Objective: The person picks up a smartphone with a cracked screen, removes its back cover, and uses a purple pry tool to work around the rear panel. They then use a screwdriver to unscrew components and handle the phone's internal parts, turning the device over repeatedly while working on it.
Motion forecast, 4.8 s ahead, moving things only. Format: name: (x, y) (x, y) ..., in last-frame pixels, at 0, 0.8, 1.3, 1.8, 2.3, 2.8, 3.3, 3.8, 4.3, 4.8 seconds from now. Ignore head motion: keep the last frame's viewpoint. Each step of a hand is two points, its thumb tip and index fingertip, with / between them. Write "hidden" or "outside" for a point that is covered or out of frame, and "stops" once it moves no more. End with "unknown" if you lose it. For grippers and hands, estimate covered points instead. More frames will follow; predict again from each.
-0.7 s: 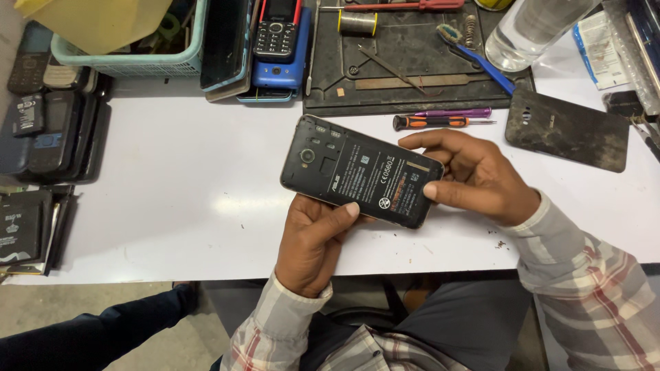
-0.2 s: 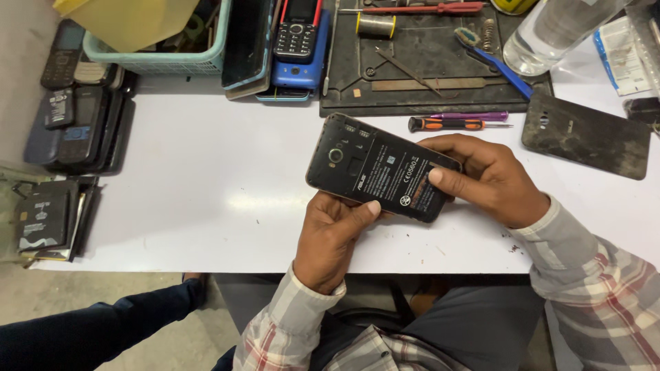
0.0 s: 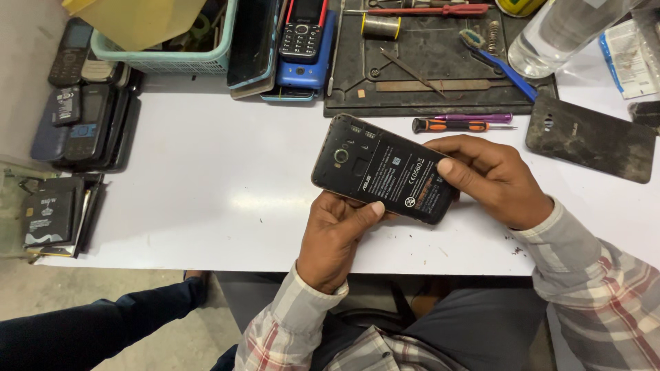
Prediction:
black ASUS smartphone with cracked screen: (387, 170) (405, 172) (423, 184) (419, 187) (417, 184) (411, 177) (411, 175) (415, 178) (413, 176) (402, 167)
left hand: (378, 205)/(378, 182) (374, 199)/(374, 174) (367, 194)/(366, 172) (363, 195)/(364, 174) (359, 192)/(364, 173) (360, 190)/(361, 170) (370, 207)/(362, 172) (370, 206)/(362, 173) (373, 206)/(361, 171) (369, 205)/(356, 172)
right hand: (444, 168)/(423, 152) (465, 165)/(445, 151) (535, 149)/(459, 164) (546, 146)/(452, 164) (535, 135)/(445, 154) (483, 158)/(448, 149) (483, 157)/(450, 147) (485, 157)/(450, 143) (474, 160)/(447, 142) (418, 221)/(428, 129)

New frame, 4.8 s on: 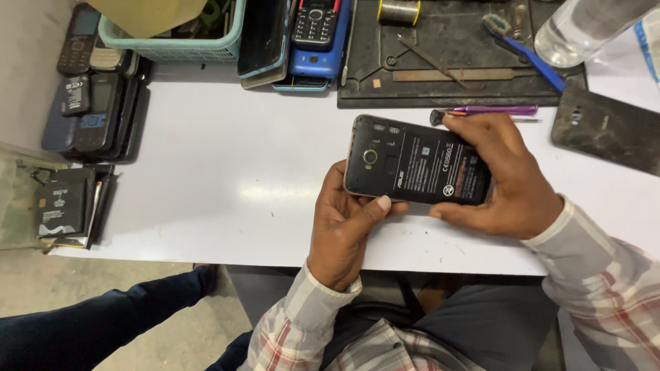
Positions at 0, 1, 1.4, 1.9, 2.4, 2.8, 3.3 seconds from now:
black ASUS smartphone with cracked screen: (421, 161) (426, 167) (416, 167) (400, 152) (455, 135) (457, 107) (449, 150)
left hand: (385, 200)/(372, 165) (375, 189)/(371, 166) (369, 191)/(366, 159) (377, 195)/(367, 164) (447, 196)/(439, 171) (428, 70)/outside (425, 91)/(427, 63)
right hand: (436, 217)/(450, 120) (517, 162)/(496, 104) (543, 146)/(485, 142) (464, 150)/(455, 136) (462, 143)/(433, 119) (482, 113)/(429, 99) (466, 160)/(411, 132)

